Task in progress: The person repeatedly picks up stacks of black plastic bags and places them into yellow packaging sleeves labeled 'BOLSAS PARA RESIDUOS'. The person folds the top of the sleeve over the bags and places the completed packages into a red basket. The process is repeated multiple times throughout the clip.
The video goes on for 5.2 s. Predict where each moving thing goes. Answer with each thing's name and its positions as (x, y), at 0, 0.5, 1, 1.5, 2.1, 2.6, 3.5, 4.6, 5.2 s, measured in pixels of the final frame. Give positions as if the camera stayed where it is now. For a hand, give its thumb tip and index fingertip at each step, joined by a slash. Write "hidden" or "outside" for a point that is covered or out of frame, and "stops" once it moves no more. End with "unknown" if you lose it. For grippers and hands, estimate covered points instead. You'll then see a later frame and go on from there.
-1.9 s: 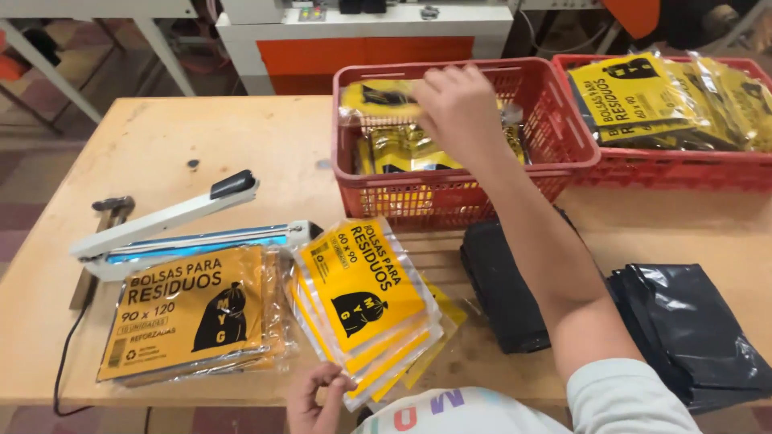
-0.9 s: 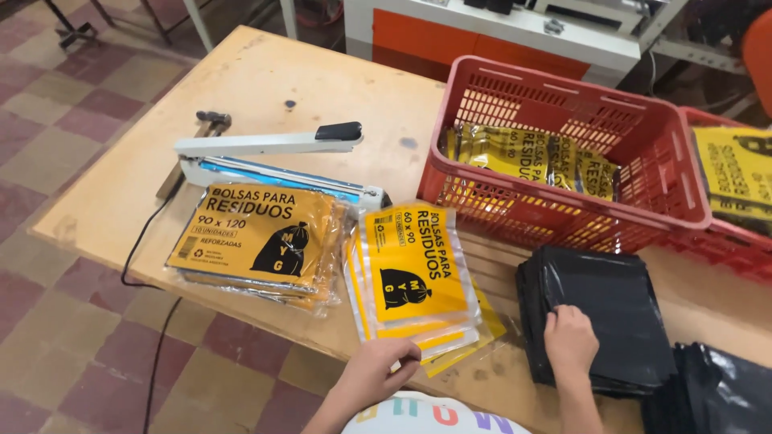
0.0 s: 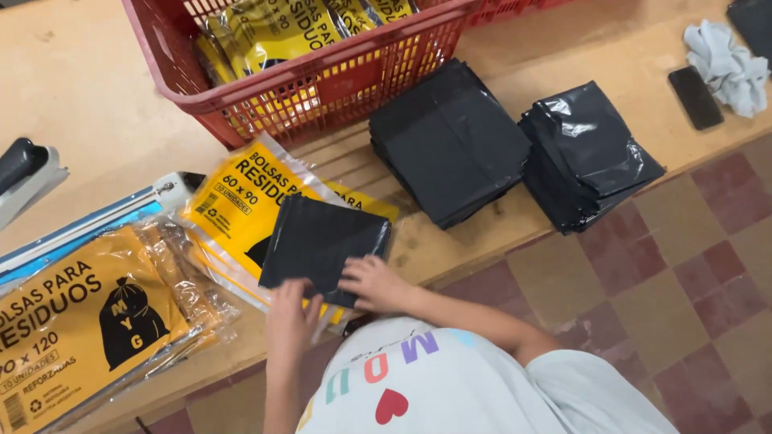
folded black plastic bags: (326, 247) (344, 257) (398, 237) (378, 287) (380, 275) (358, 297) (331, 279) (333, 290) (343, 299)
yellow 60x90 packaging sleeve: (259, 203) (259, 203) (268, 212) (265, 207) (267, 205) (271, 207) (262, 213) (272, 232) (317, 252)
left hand: (318, 297)/(310, 286) (300, 240)/(293, 235) (315, 275)/(307, 262) (311, 255)/(309, 247) (314, 247)/(312, 240) (329, 246)/(316, 233) (280, 293)/(270, 281) (301, 319)/(291, 309) (308, 333)/(301, 323)
right hand: (354, 304)/(340, 283) (368, 249)/(365, 212) (422, 222)/(415, 203) (402, 280)/(404, 276) (407, 274)/(409, 274) (369, 282)/(369, 270) (336, 213)/(344, 216) (339, 225)/(345, 220) (385, 262)/(389, 256)

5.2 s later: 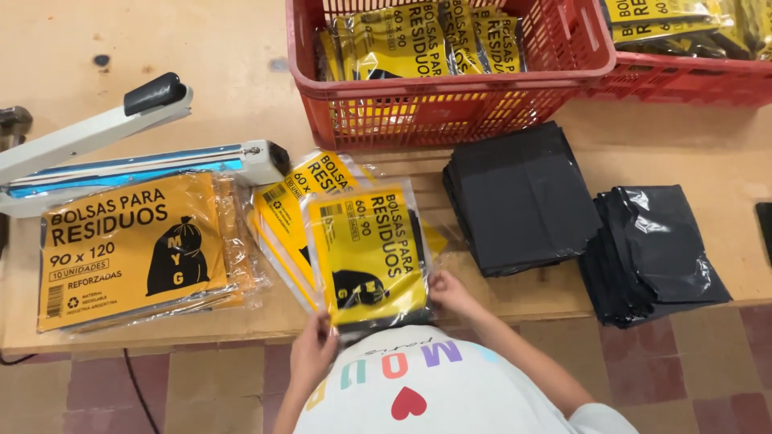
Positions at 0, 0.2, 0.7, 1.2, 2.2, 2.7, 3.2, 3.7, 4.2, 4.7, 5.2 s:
yellow 60x90 packaging sleeve: (367, 256) (364, 225) (366, 236) (367, 236) outside (488, 53) stops
folded black plastic bags: (523, 197) (523, 197) (523, 197) (523, 197) (523, 197) (523, 197) (522, 191) (383, 255) (386, 257) (392, 250) (403, 254)
yellow 60x90 packaging sleeve: (302, 205) (302, 205) (302, 205) (302, 205) (359, 242) (358, 230) (340, 218) (323, 205) stops
left hand: (336, 329)/(332, 317) (327, 299)/(322, 287) (368, 314)/(370, 309) (375, 302)/(376, 297) (370, 289)/(345, 253) (399, 294)/(382, 252) (373, 246)/(362, 230) (319, 248)/(311, 235) (337, 242)/(331, 240) (336, 236)/(331, 235) (370, 226)/(367, 220)
right hand: (424, 287)/(429, 282) (418, 248)/(427, 243) (406, 276)/(382, 309) (412, 266)/(383, 306) outside (469, 231)/(489, 194) (472, 230)/(470, 224) (419, 279)/(423, 256) (423, 252)/(428, 247) (373, 307)/(369, 265) (405, 255)/(430, 211)

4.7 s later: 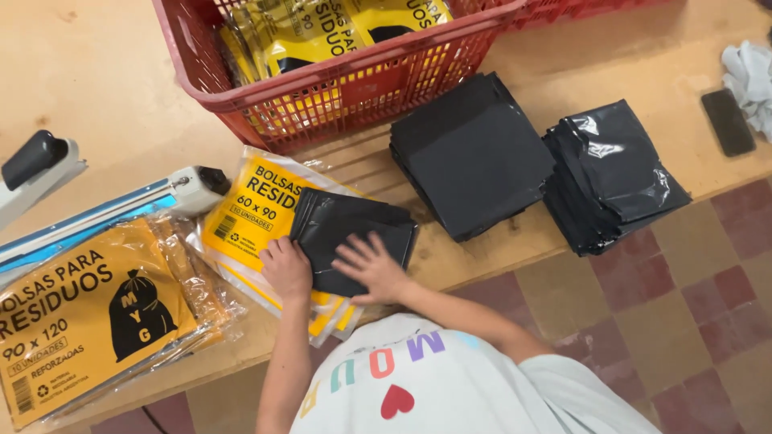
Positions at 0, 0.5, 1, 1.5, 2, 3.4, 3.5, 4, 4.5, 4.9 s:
folded black plastic bags: (352, 241) (362, 244) (409, 235) (402, 281) (388, 276) (407, 273) (407, 273) (380, 279) stops
yellow 60x90 packaging sleeve: (265, 211) (265, 211) (283, 219) (293, 210) (289, 212) (291, 212) (291, 212) (288, 211) stops
left hand: (294, 241)/(287, 242) (320, 224)/(315, 220) (340, 268)/(328, 260) (328, 242)/(324, 242) (349, 250)/(325, 236) (333, 237)/(330, 238) (335, 235)/(330, 237) (335, 234)/(332, 233) (338, 221)/(336, 221) (341, 229)/(341, 223)
right hand: (348, 302)/(332, 262) (367, 242)/(379, 192) (439, 211)/(434, 195) (429, 256)/(426, 248) (411, 246)/(408, 236) (434, 244)/(431, 229) (431, 243)/(428, 230) (393, 248)/(382, 238) (371, 251)/(368, 225) (367, 223)/(367, 208)

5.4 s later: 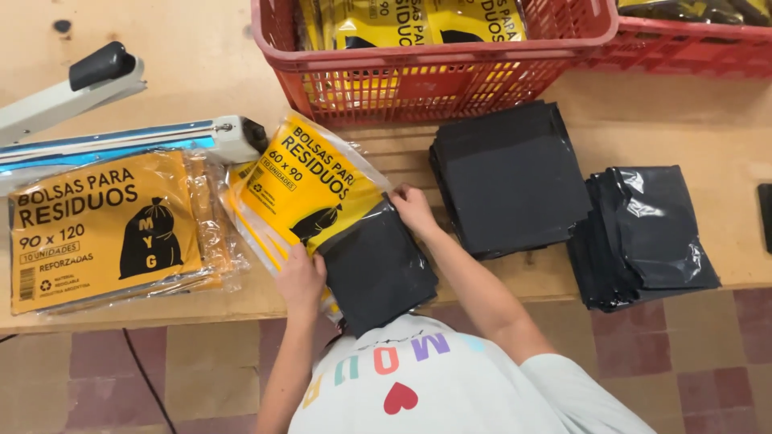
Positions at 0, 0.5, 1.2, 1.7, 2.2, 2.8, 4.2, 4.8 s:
folded black plastic bags: (374, 268) (384, 292) (330, 253) hidden hidden hidden hidden hidden
yellow 60x90 packaging sleeve: (309, 187) (357, 223) (348, 213) (333, 243) (344, 148) (361, 13) stops
folded black plastic bags: (511, 178) (511, 178) (511, 178) (511, 178) (511, 178) (511, 178) (362, 245) (384, 249)
yellow 60x90 packaging sleeve: hidden hidden (316, 343) (316, 343) (352, 266) (318, 209) (309, 188) (309, 188)
left hand: (314, 252)/(307, 257) (345, 307)/(339, 300) (258, 269)/(249, 270) (278, 301)/(272, 303) (379, 304)/(381, 273) (364, 237)/(341, 207) (317, 222)/(307, 218) (331, 228)/(328, 223)
right hand: (391, 192)/(389, 191) (431, 267)/(429, 269) (404, 231)/(409, 226) (366, 254)/(360, 249) unknown

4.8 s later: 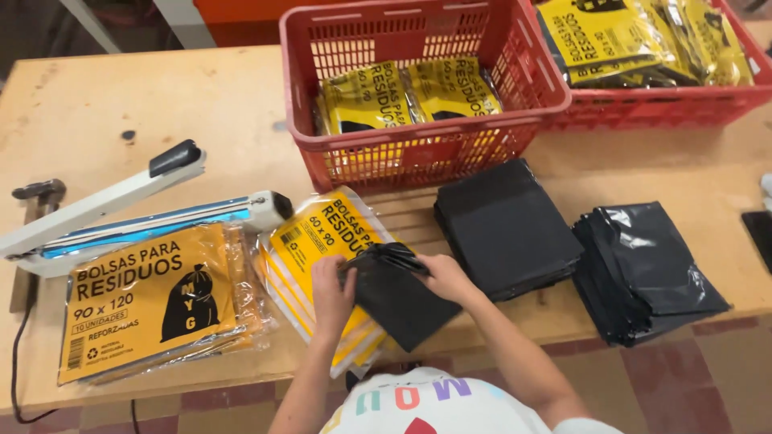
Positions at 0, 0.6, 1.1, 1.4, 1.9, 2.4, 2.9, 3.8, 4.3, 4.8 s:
folded black plastic bags: (401, 295) (412, 339) (415, 349) (401, 345) (391, 366) (419, 354) (407, 330) hidden hidden hidden
yellow 60x90 packaging sleeve: (328, 247) (338, 247) (339, 245) (340, 246) (333, 252) (333, 248) (331, 251) (369, 257) (372, 261) (375, 279)
left hand: (352, 271)/(350, 267) (362, 293)/(361, 293) (361, 272)/(360, 279) (366, 282)/(364, 271) (370, 269)/(372, 267) (368, 283)/(370, 280) (327, 319)/(312, 301) (322, 311)/(323, 307) (343, 311)/(336, 315) (379, 317)/(367, 334)
right hand: (414, 271)/(420, 270) (452, 306)/(449, 300) (445, 320)/(440, 319) (429, 323)/(424, 321) (398, 323)/(390, 322) (401, 273)/(408, 271) (401, 257)/(400, 261) (434, 279)/(435, 283) (421, 290)/(422, 297) (415, 278)/(396, 285)

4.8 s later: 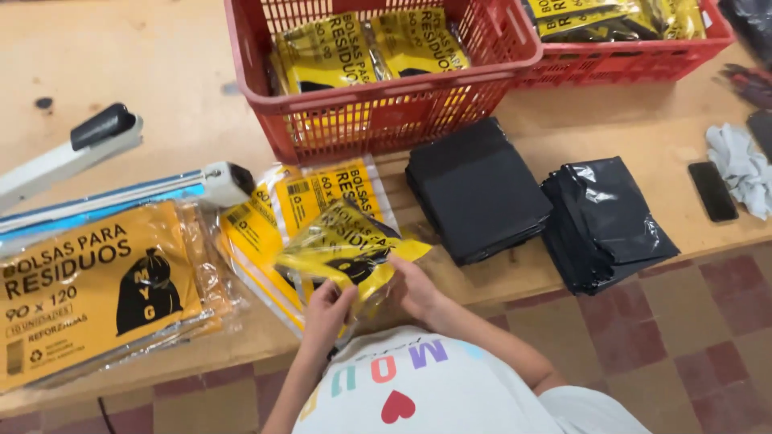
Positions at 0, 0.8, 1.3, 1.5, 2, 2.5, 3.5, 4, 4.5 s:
yellow 60x90 packaging sleeve: (350, 251) (399, 13) (387, 58) stops
folded black plastic bags: (479, 188) (479, 188) (479, 188) (491, 180) (398, 246) (370, 270) (400, 275) (400, 293) (380, 327)
yellow 60x90 packaging sleeve: (332, 205) (341, 238) (330, 228) (324, 232) (311, 215) (311, 215) (311, 227) (316, 226) (319, 222)
left hand: (356, 290)/(345, 308) (367, 303)/(361, 292) (366, 280)/(341, 248) (356, 267)/(328, 243) (307, 253)/(304, 246) (316, 265)/(302, 258) (335, 292)/(333, 278) (341, 278)/(340, 273) (339, 258)/(339, 260)
right hand: (391, 247)/(372, 256) (410, 84)/(403, 102) (436, 225)/(448, 201) (447, 223)/(447, 204) (376, 300)/(378, 298) (379, 287)/(376, 271) (415, 271)/(415, 270) (423, 292)/(423, 295) (409, 322)/(411, 320)

